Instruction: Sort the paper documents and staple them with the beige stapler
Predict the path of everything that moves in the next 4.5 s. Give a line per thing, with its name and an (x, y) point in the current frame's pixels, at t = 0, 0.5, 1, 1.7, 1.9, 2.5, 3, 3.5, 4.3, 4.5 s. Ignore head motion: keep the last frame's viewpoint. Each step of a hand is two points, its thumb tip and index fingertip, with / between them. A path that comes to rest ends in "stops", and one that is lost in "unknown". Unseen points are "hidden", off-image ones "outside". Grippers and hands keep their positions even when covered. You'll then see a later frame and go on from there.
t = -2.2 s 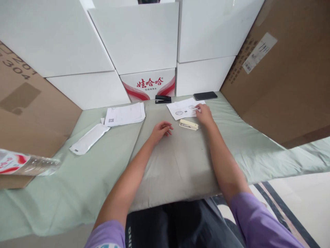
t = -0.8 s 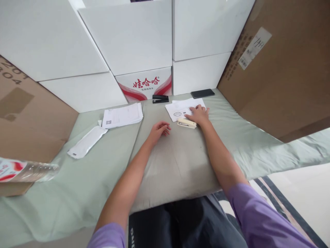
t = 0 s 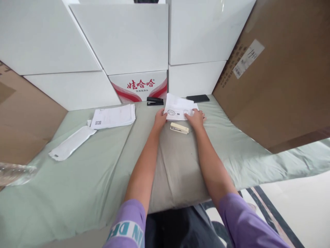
invoice sheets with QR code: (113, 116) (113, 116) (113, 116) (113, 116) (114, 115) (115, 117) (114, 116) (100, 101) (116, 117) (117, 117)
left hand: (169, 113)/(169, 110) (170, 117)/(169, 115) (172, 115)/(170, 110) (128, 127)/(125, 119) (130, 123)/(126, 118) (133, 124)/(128, 119) (123, 121)/(123, 118) (92, 109)/(95, 104) (121, 124)/(112, 122) (116, 127)/(99, 123)
right hand: (185, 114)/(192, 110) (201, 111)/(201, 105) (198, 112)/(201, 104) (201, 112)/(202, 106) (201, 112)/(202, 107) (201, 111)/(202, 107) (201, 110)/(202, 107) (202, 100)/(200, 98) (147, 137)/(144, 137) (148, 136)/(145, 136)

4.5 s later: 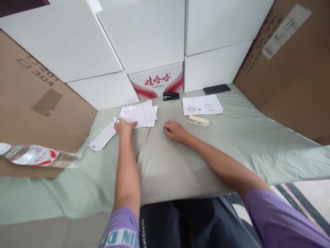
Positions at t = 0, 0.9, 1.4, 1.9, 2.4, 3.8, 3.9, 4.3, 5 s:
invoice sheets with QR code: (137, 114) (167, 120) (173, 125) (175, 126) (186, 137) (179, 132) (179, 133) (183, 131) (175, 138)
left hand: (137, 123)/(123, 120) (148, 116)/(149, 112) (151, 110)/(150, 115) (163, 119)/(167, 123) (183, 139)/(193, 143) (175, 116)/(183, 118) (175, 116)/(181, 119) (180, 122)/(184, 124) (169, 125)/(171, 131)
right hand: (167, 130)/(164, 130) (182, 119)/(181, 116) (194, 118)/(188, 119) (187, 127)/(183, 128) (185, 136)/(180, 133) (181, 139)/(177, 135) (181, 139)/(177, 136) (182, 137)/(178, 134) (178, 138)/(175, 139)

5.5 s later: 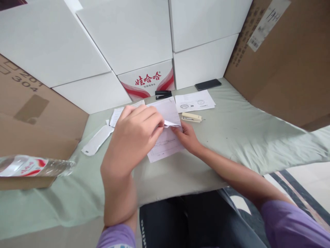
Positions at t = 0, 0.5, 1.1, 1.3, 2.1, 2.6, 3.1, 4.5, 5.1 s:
invoice sheets with QR code: (166, 133) (166, 132) (167, 118) (166, 125) (168, 126) (162, 118) (161, 122) (165, 144) (163, 165)
left hand: (161, 124)/(164, 129) (160, 123)/(164, 128) (157, 122)/(162, 119) (156, 119)/(165, 109) (156, 124)/(164, 123) (155, 133)/(163, 135) (156, 142)/(160, 146) (164, 132)/(166, 130) (165, 132)/(167, 136)
right hand: (172, 126)/(167, 125) (173, 126)/(168, 123) (179, 124)/(176, 122) (175, 129)/(172, 126) (177, 128)/(172, 125) (185, 125)/(175, 119) (185, 125)/(176, 119) (175, 134)/(172, 133) (179, 137)/(185, 143)

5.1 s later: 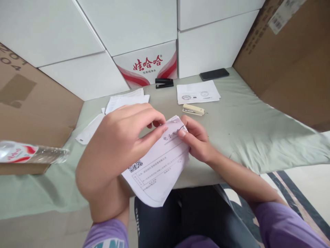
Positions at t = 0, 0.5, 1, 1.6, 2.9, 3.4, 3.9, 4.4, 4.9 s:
invoice sheets with QR code: (158, 162) (162, 159) (171, 144) (177, 146) (177, 146) (177, 143) (179, 148) (180, 154) (177, 150)
left hand: (162, 125)/(164, 130) (164, 123)/(174, 130) (165, 122)/(167, 129) (168, 122)/(171, 128) (167, 121)/(173, 123) (174, 113)/(174, 119) (174, 117)/(178, 119) (175, 121)/(172, 120) (175, 127)/(173, 129)
right hand: (179, 131)/(185, 138) (181, 133)/(188, 138) (179, 129)/(177, 130) (180, 126)/(179, 127) (180, 123)/(180, 126) (187, 114)/(185, 124) (184, 114)/(170, 112) (179, 127)/(177, 118) (172, 127)/(180, 124)

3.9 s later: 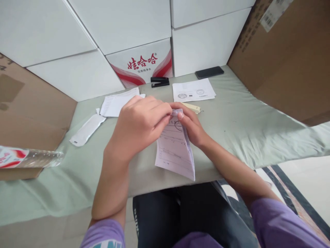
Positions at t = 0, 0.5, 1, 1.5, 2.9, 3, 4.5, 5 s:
invoice sheets with QR code: (174, 146) (175, 152) (172, 149) (170, 147) (168, 143) (168, 142) (171, 133) (166, 135)
left hand: (168, 115)/(172, 117) (169, 119)/(166, 119) (169, 126)/(168, 127) (168, 123)/(167, 129) (164, 127)/(164, 136) (164, 127)/(162, 136) (165, 122)/(160, 133) (159, 119)/(158, 127)
right hand: (178, 112)/(164, 110) (173, 125)/(171, 116) (166, 125)/(175, 122) (172, 126)/(174, 120) (170, 128)/(170, 127) (170, 128)/(170, 127) (176, 120)/(174, 123) (176, 120)/(174, 115)

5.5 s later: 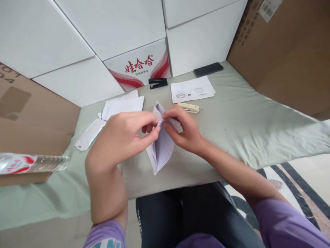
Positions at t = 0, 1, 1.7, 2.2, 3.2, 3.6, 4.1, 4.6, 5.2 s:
invoice sheets with QR code: (162, 141) (157, 138) (154, 138) (152, 141) (148, 136) (149, 142) (152, 145) (150, 147) (150, 147)
left hand: (156, 128)/(154, 132) (160, 146)/(155, 138) (154, 147)/(153, 149) (145, 147)/(148, 151) (121, 118)/(120, 119) (138, 116)/(138, 116) (152, 132)/(154, 129) (156, 130)/(155, 132) (156, 132)/(155, 132)
right hand: (166, 125)/(164, 123) (164, 137)/(169, 142) (163, 147)/(158, 146) (163, 140)/(159, 141) (170, 115)/(167, 117) (161, 127)/(159, 114) (160, 127)/(158, 118) (157, 132)/(154, 125) (158, 127)/(156, 123)

